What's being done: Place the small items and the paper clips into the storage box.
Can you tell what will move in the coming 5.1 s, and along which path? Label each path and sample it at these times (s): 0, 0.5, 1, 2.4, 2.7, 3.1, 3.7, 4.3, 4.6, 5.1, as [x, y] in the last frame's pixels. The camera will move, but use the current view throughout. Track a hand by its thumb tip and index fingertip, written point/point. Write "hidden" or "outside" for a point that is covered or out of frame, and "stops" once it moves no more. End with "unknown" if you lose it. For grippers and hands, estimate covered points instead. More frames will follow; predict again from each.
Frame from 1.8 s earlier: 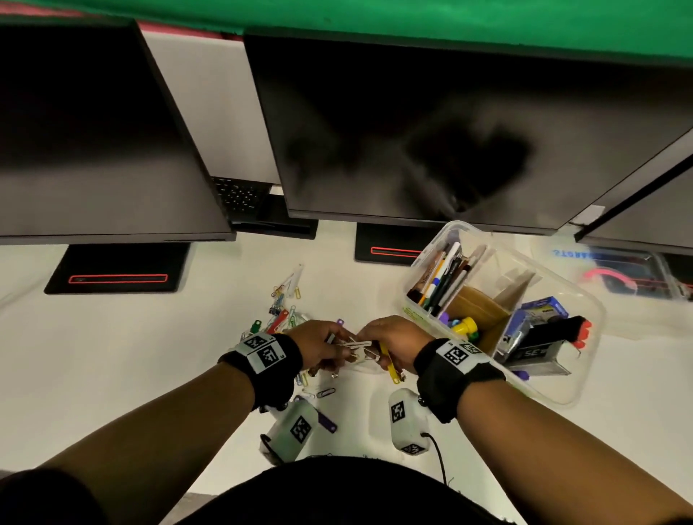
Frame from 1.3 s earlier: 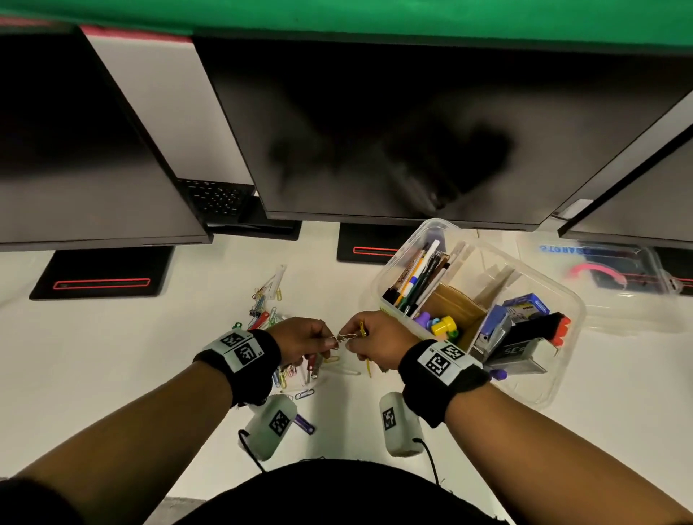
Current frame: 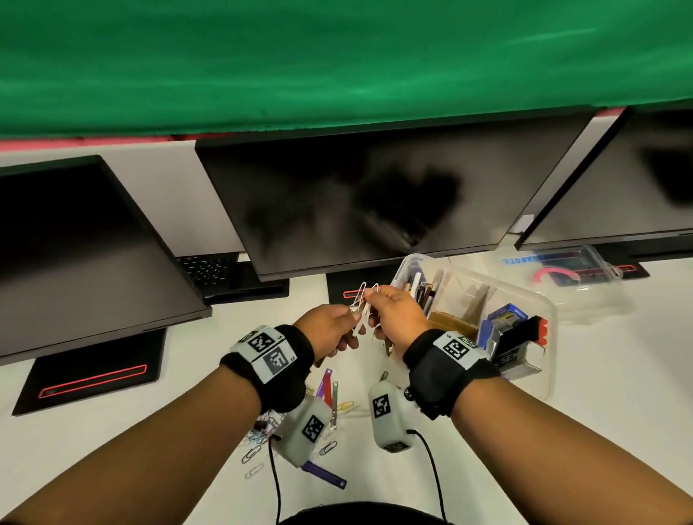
large white paper clips: [364, 297] [460, 299] hidden hidden hidden hidden hidden hidden hidden hidden
purple fastener strip: [324, 474] [324, 474] [324, 474] [336, 478] [331, 418] [295, 399] [301, 399] [288, 379] [293, 376] [296, 367]
purple fastener strip: [323, 383] [323, 383] [323, 383] [323, 383] [323, 383] [322, 395] [343, 406] [352, 363] [345, 336] [349, 330]
left hand: [357, 311]/[357, 332] [450, 279]/[452, 282] [440, 285]/[456, 281] [316, 456]/[322, 452] [306, 426]/[326, 410] [284, 402]/[287, 388] [293, 403]/[295, 393] [286, 383]/[290, 381] [291, 381]/[296, 380] [298, 372]/[301, 360]
right hand: [365, 291]/[361, 306] [472, 285]/[471, 288] [461, 283]/[461, 283] [358, 397]/[359, 395] [352, 380]/[332, 362] [334, 401]/[318, 379] [346, 399]/[343, 391] [354, 364]/[341, 352] [342, 341]/[335, 349] [335, 342]/[327, 351]

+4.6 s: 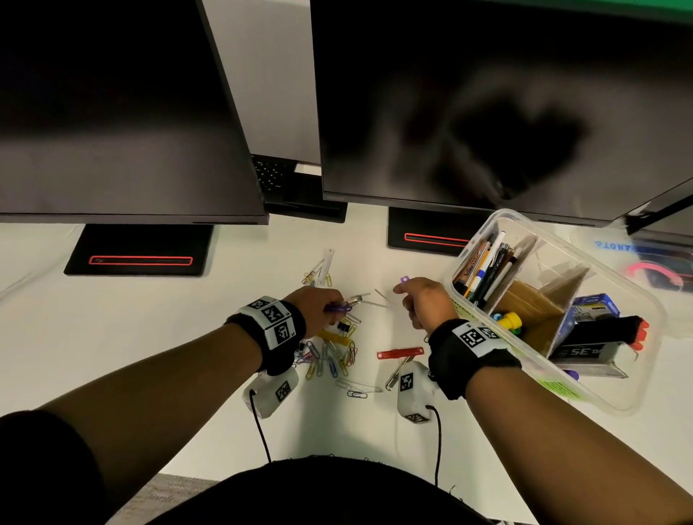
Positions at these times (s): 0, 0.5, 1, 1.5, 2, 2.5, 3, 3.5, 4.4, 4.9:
purple fastener strip: [338, 307] [344, 300] [345, 298] [349, 298] [343, 292] [343, 299] [360, 308] [333, 333] [404, 260] hidden
purple fastener strip: [406, 283] [413, 277] [414, 272] [383, 282] [378, 285] [402, 262] [413, 259] [390, 347] [448, 250] [565, 256]
red fastener strip: [400, 353] [400, 353] [400, 353] [400, 353] [400, 353] [400, 353] [400, 353] [391, 357] [450, 260] [585, 270]
yellow fastener strip: [335, 338] [335, 338] [335, 338] [335, 338] [335, 338] [335, 338] [335, 338] [346, 344] [438, 257] [620, 260]
left hand: [339, 314]/[343, 313] [348, 306]/[352, 295] [350, 293]/[353, 288] [349, 297]/[349, 291] [348, 288]/[343, 292] [339, 298]/[351, 285] [345, 303]/[358, 297] [335, 340]/[330, 330] [411, 265]/[409, 280] [561, 262]/[563, 272]
right hand: [401, 286]/[392, 293] [395, 286]/[386, 293] [383, 286]/[383, 289] [363, 280]/[369, 288] [378, 289]/[377, 299] [378, 271]/[373, 273] [404, 256]/[397, 266] [396, 358]/[398, 337] [439, 262]/[427, 273] [558, 273]/[559, 280]

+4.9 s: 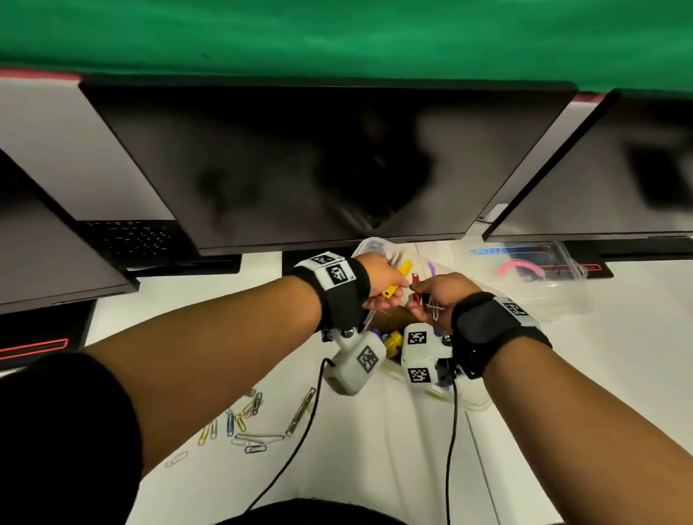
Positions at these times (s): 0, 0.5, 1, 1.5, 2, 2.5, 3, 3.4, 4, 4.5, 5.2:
pile of coloured paper clips: [236, 420] [236, 420] [236, 420] [236, 420] [238, 402] [229, 411] stops
purple fastener strip: [432, 270] [403, 289] stops
red fastener strip: hidden hidden hidden [185, 375] [185, 375] [185, 375] [185, 375] [185, 375] [185, 375] [185, 375] [205, 377]
white fastener strip: [203, 319] [203, 319] [203, 319] [203, 319] [203, 319] [203, 310] [215, 306] [203, 309] [181, 313] [143, 348] [146, 358]
silver metal fastener bar: [300, 411] [300, 411] [300, 411] [307, 399] [264, 355] [248, 353] [268, 346] [278, 346] [271, 317] [266, 332] [259, 354]
left hand: [406, 279]/[403, 289] [398, 284]/[402, 292] [260, 357]/[265, 358] [253, 440]/[263, 423] [239, 397]/[248, 390] [213, 322]/[204, 325] [224, 322]/[211, 317] [223, 331]/[219, 327] [188, 316]/[203, 318] [170, 353]/[169, 357] [211, 383]/[210, 362]
right hand: [414, 288]/[412, 295] [414, 289]/[411, 292] [286, 367]/[274, 369] [300, 415]/[297, 409] [276, 363]/[265, 357] [247, 367]/[252, 355] [267, 356]/[264, 354] [266, 356]/[269, 362] [273, 328]/[257, 329] [220, 406]/[229, 393] [256, 362]/[258, 363]

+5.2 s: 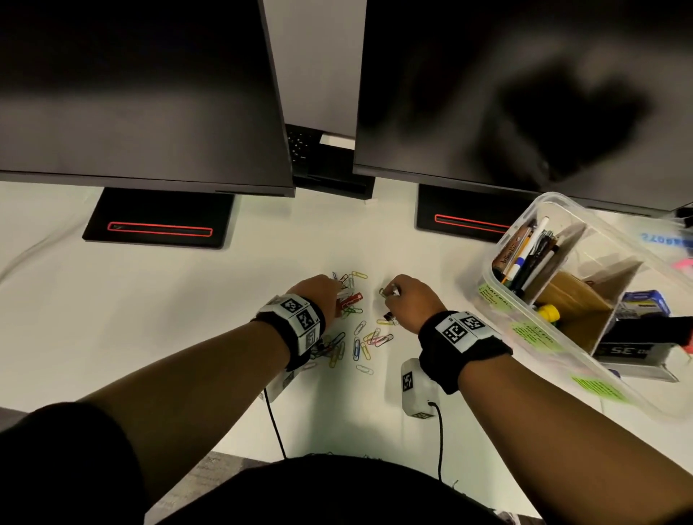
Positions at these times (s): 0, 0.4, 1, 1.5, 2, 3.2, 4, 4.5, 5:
red fastener strip: [350, 300] [313, 269] [289, 291] [273, 285] [331, 251] hidden hidden hidden hidden
green fastener strip: [304, 305] [304, 305] [304, 305] [301, 315] [367, 267] hidden hidden hidden hidden
white fastener strip: [302, 268] [302, 273] [285, 290] [269, 285] [326, 247] hidden hidden hidden hidden
silver metal fastener bar: [389, 290] [350, 291] hidden hidden [381, 266] hidden hidden hidden hidden
left hand: [342, 306]/[336, 285] [310, 279]/[299, 279] [289, 296]/[279, 299] [273, 291]/[265, 295] [334, 259]/[329, 265] [619, 226]/[598, 252] [330, 320]/[323, 285] [329, 351]/[324, 300] [344, 295]/[347, 257]
right hand: [391, 298]/[388, 299] [355, 299]/[350, 292] [358, 314]/[339, 304] [313, 303]/[302, 294] [371, 280]/[372, 286] [614, 254]/[603, 263] [420, 356]/[442, 304] [378, 347]/[385, 310] [363, 315]/[359, 272]

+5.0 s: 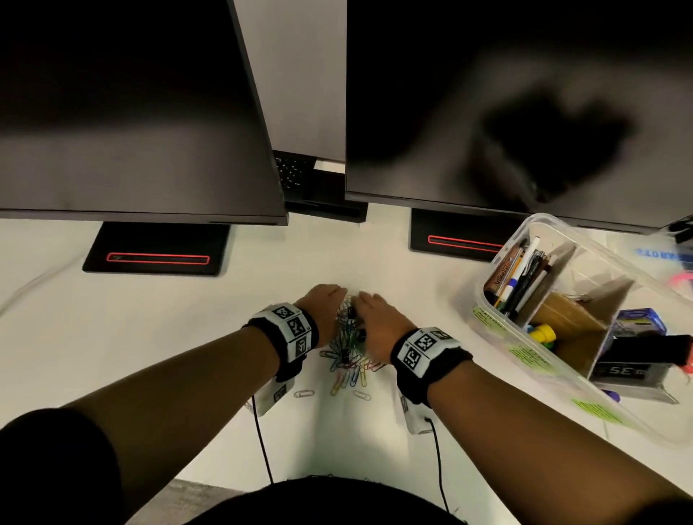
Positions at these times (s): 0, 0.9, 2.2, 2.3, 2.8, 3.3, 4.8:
pile of coloured paper clips: [348, 346] [346, 364] [369, 362] [366, 362] [363, 363] [382, 352] [381, 374]
left hand: [340, 319]/[342, 281] [321, 395]/[331, 326] [361, 343]/[367, 340] [359, 332]/[366, 329] [365, 390]/[365, 324] [374, 343]/[374, 341] [565, 279]/[572, 283]
right hand: [359, 339]/[355, 295] [415, 382]/[422, 358] [393, 354]/[384, 345] [398, 348]/[392, 342] [362, 389]/[368, 330] [398, 349]/[385, 343] [600, 296]/[586, 298]

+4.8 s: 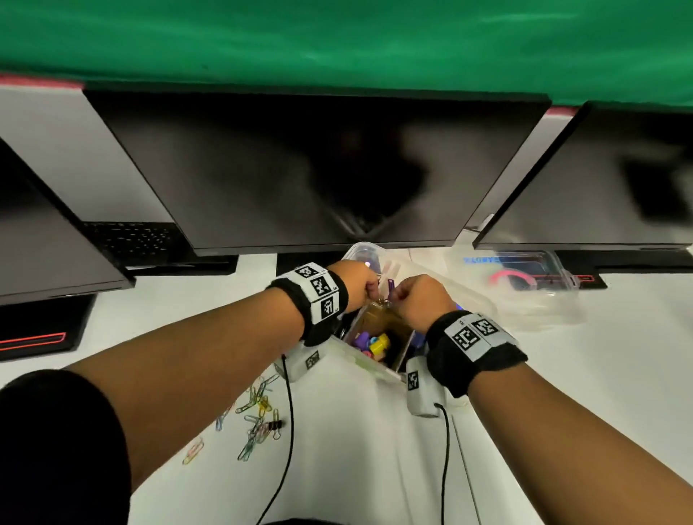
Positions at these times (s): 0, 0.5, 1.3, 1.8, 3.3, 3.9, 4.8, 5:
clear plastic storage box: [403, 319] [394, 323] [335, 325] stops
pile of coloured paper clips: [258, 417] [258, 417] [227, 410] [243, 397] [243, 429] [249, 407] [314, 282] [340, 277]
left hand: [367, 290]/[379, 293] [308, 333]/[322, 328] [179, 419]/[193, 361] [217, 412]/[218, 371] [219, 470]/[223, 395] [223, 406]/[231, 395] [281, 287]/[285, 275] [318, 286]/[317, 275]
right hand: [396, 299]/[391, 303] [345, 358]/[339, 348] [241, 436]/[254, 386] [234, 414]/[247, 376] [226, 480]/[240, 394] [240, 405]/[237, 400] [315, 283]/[317, 284] [333, 281]/[350, 282]

